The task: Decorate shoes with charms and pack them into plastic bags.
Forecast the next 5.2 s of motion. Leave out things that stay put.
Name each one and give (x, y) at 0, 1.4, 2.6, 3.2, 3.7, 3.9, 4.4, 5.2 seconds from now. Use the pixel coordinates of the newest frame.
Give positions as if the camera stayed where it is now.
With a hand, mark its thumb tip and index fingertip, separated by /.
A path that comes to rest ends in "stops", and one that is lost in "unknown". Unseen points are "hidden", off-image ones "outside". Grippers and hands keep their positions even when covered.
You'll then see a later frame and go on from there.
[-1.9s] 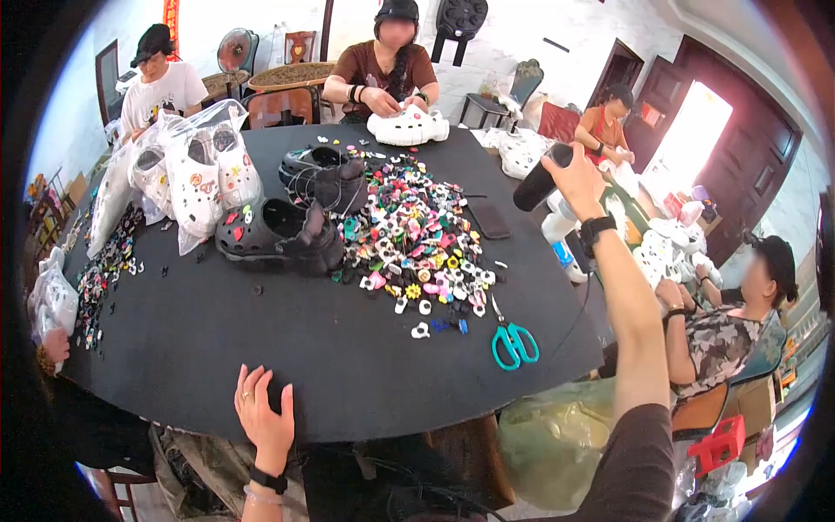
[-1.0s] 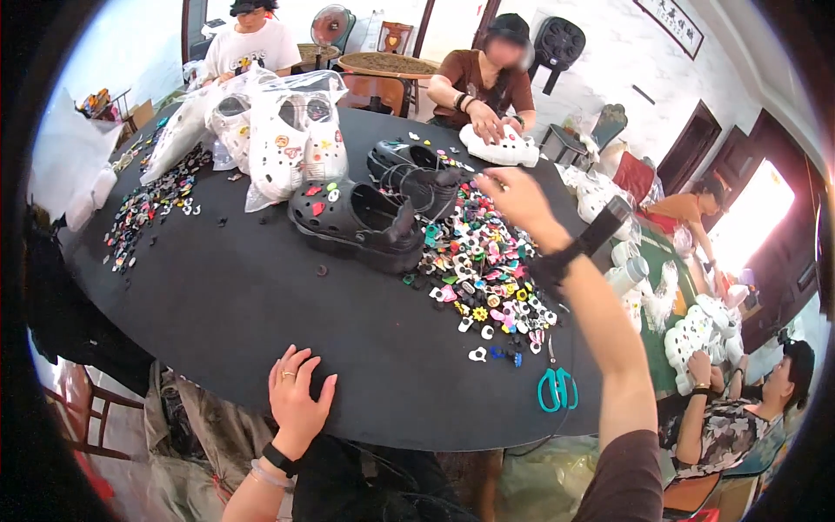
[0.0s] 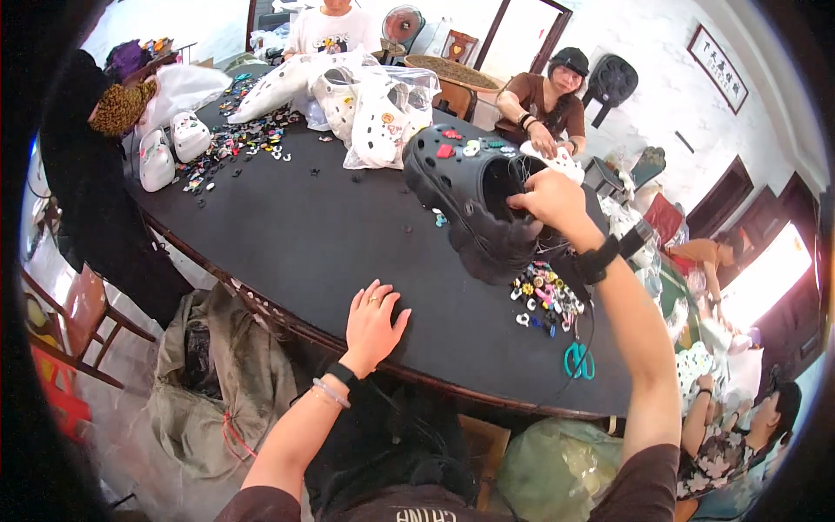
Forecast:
black clog with red and round charms: (472, 198) (391, 257) stops
black clog with snowflake charm: (528, 176) (467, 290) stops
teal scissors: (578, 356) (578, 356) (586, 352) (457, 410) (490, 397) (545, 386) (525, 394) (473, 394)
thin clear plastic tie: hidden (402, 311) (365, 341) (381, 344) (389, 393) (298, 427) hidden hidden
thin clear plastic tie: hidden (433, 251) (433, 251) (433, 251) (433, 251) (433, 251) (406, 255) (404, 295)
left hand: (407, 311)/(396, 296) (322, 477)/(333, 463) (411, 388)/(411, 384) (400, 394)/(408, 387) (384, 486)/(391, 485) (296, 438)/(300, 435) (405, 265)/(406, 253) (414, 312)/(418, 306)
right hand: (513, 201)/(531, 201) (391, 465)/(394, 454) (578, 365)/(585, 368) (462, 436)/(447, 422) (484, 417)/(480, 407) (538, 398)/(529, 393) (541, 413)/(506, 402) (492, 408)/(437, 407)

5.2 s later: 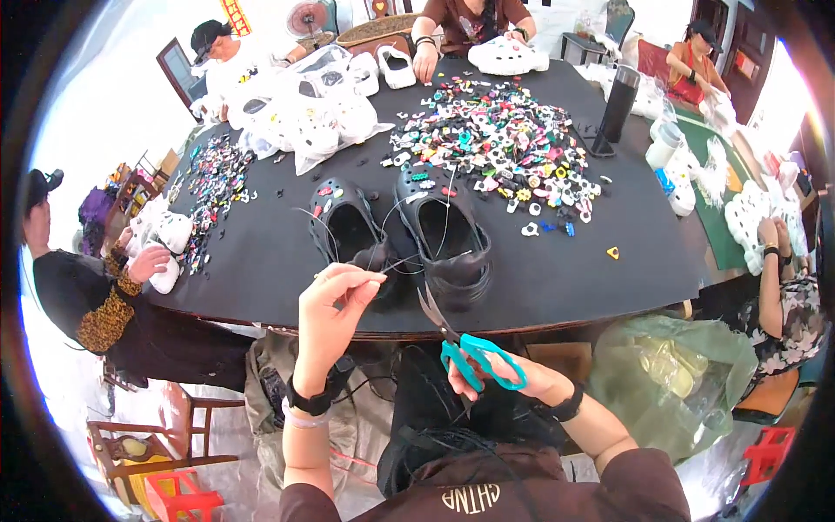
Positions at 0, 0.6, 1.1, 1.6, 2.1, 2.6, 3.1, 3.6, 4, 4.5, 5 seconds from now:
black clog with red and round charms: (348, 232) (348, 232) (348, 232) (348, 232) (348, 232) (348, 232) (343, 242) (375, 277) stops
black clog with snowflake charm: (444, 235) (444, 235) (444, 235) (444, 235) (444, 235) (444, 235) (442, 231) (461, 286) (462, 292) (457, 300) (474, 320)
teal scissors: (467, 350) (466, 324) (628, 247) stops
thin clear plastic tie: (391, 266) (361, 275) (259, 207) (453, 322) hidden hidden hidden hidden hidden hidden hidden
left hand: (376, 287)/(379, 279) (361, 304)/(365, 297) (212, 225)/(221, 207) (488, 419)/(502, 412) (431, 361)/(442, 354) (351, 328)/(343, 306) (332, 285)/(314, 250) (332, 312)/(332, 277) (460, 359)/(442, 343) (443, 319)/(451, 306) (495, 359)/(491, 337)
right hand: (496, 358)/(451, 370) (469, 340)/(457, 343) (636, 260)/(642, 246) (476, 402)/(464, 363) (594, 354)/(590, 351) (580, 336)/(570, 339) (479, 253)/(480, 226) (467, 340)/(504, 304) (441, 408)/(492, 341) (445, 411)/(487, 346) (485, 339)/(519, 340)

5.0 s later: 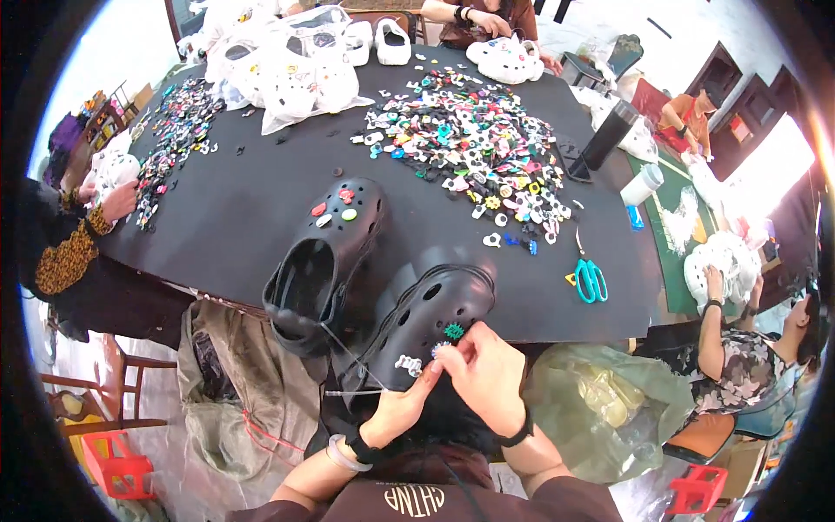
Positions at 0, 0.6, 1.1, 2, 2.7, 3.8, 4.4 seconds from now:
black clog with red and round charms: (324, 265) (324, 265) (324, 265) (326, 247) (302, 261) (421, 302) (639, 326)
black clog with snowflake charm: (424, 326) (433, 327) (406, 283) (410, 305) (384, 299) (488, 302) (663, 326)
left hand: (439, 367)/(436, 344) (453, 376)/(451, 351) (406, 317)/(409, 303) (342, 259)/(356, 249) (343, 326)/(332, 297) (487, 410)/(469, 367) (346, 261)/(337, 239)
right hand: (431, 347)/(466, 353) (463, 331)/(468, 345) (414, 340)/(433, 308) (412, 353)/(451, 299) (388, 370)/(413, 316) (447, 367)/(461, 367) (670, 321)/(673, 328)

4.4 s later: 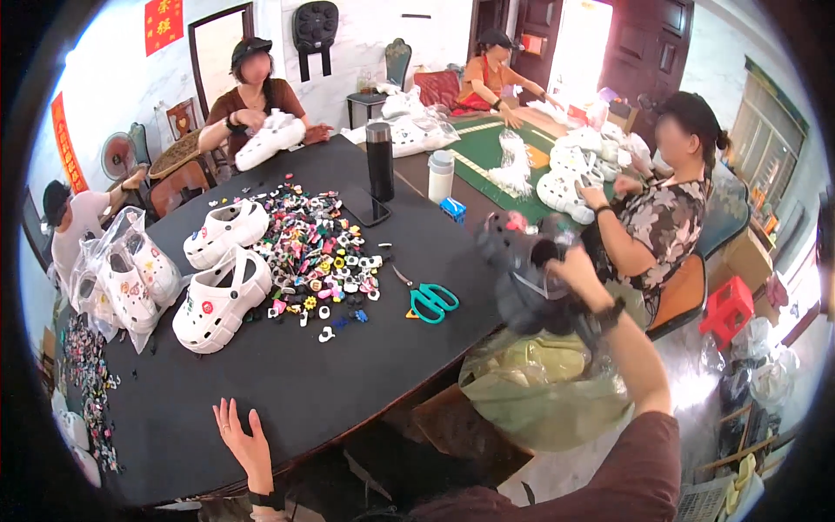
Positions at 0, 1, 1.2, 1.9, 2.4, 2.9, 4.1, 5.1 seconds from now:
black clog with red and round charms: (522, 287) (462, 223) stops
black clog with snowflake charm: (545, 268) (470, 196) stops
teal scissors: (428, 299) (428, 299) (428, 299) (428, 299) (428, 299) (428, 299) (404, 399) (409, 296)
white clog with golf charms: (222, 300) (222, 300) (222, 300) (207, 296) (201, 359) (221, 413) stops
white clog with blue charms: (226, 232) (226, 232) (221, 240) (212, 243) (234, 299) (285, 389) stops
left hand: (248, 416)/(231, 404) (255, 416)/(242, 409) (261, 417)/(247, 409) (259, 411)/(245, 405) (286, 454)/(205, 426) (242, 457)/(219, 441) (256, 437)/(237, 418) (266, 439)/(244, 420)
right hand: (543, 262)/(555, 262) (235, 262)/(234, 201) (239, 261)/(236, 207) (220, 261)/(221, 264) (220, 307)/(222, 303) (304, 408)/(297, 396) (439, 370)/(401, 415) (416, 317)/(417, 302)

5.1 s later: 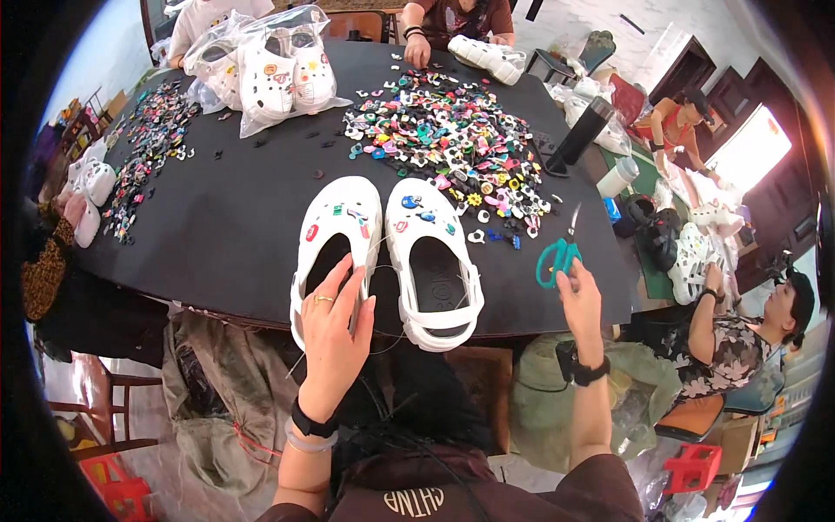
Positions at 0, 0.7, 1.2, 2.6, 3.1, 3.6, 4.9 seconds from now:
white clog with blue charms: (432, 262) (432, 262) (432, 262) (413, 286) (411, 292) (414, 300) (404, 298)
thin clear plastic tie: (424, 277) (493, 283) hidden hidden hidden hidden hidden
round blue shoe charm: (411, 202) (411, 202) (411, 202) (414, 251) (417, 266) (418, 299) (452, 305)
left hand: (366, 303)/(362, 270) (315, 303)/(305, 276) (268, 339)/(264, 318) (378, 314)/(369, 300) (402, 362)/(391, 336) (410, 327)/(408, 304) (413, 332)/(412, 312)
right hand: (558, 278)/(562, 265) (546, 259)/(545, 258) (577, 377)/(573, 376) (393, 376)/(426, 327) (391, 381)/(420, 340) (445, 346)/(458, 340) (461, 298)/(439, 306)

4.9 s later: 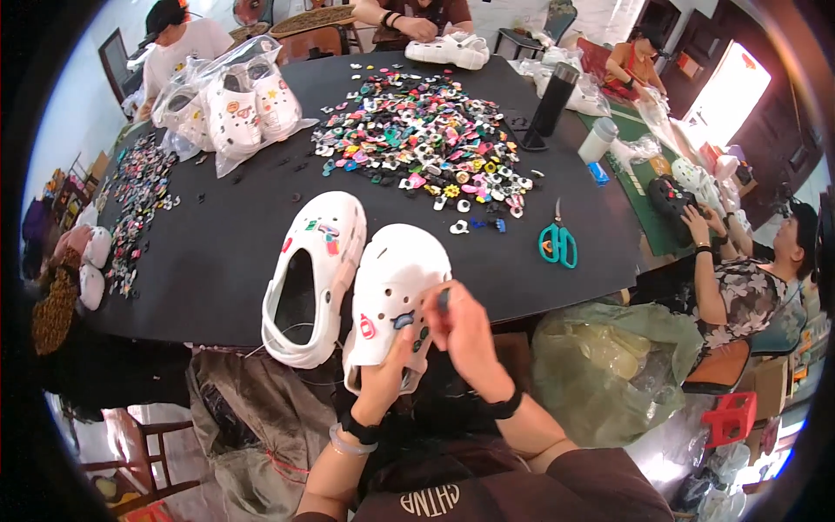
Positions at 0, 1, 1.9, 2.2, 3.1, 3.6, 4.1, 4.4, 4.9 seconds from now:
white clog with golf charms: (313, 277) (313, 277) (315, 271) (316, 274) (307, 278) (304, 275) (293, 283) (320, 293) (321, 303)
white clog with blue charms: (397, 300) (388, 282) (397, 280) (412, 261) (412, 261) (412, 261) (400, 285) (404, 299) (404, 300)
purple and white shoe charm: (327, 231) (327, 231) (325, 260) (330, 290) (337, 286) hidden hidden hidden hidden
left hand: (413, 332)/(410, 312) (393, 305)/(405, 296) (315, 286)/(321, 274) (321, 317)/(326, 299) (321, 311)/(326, 288) (297, 298)/(308, 280) (301, 309)/(307, 287) (323, 309)/(324, 294) (379, 339)/(347, 309)
right hand: (450, 292)/(432, 303) (390, 381)/(431, 307) (412, 348)/(439, 295) (317, 329)/(363, 303) (344, 279)/(344, 282) (466, 182)/(473, 161) (420, 314)/(455, 257) (421, 348)/(442, 281) (422, 355)/(441, 294)

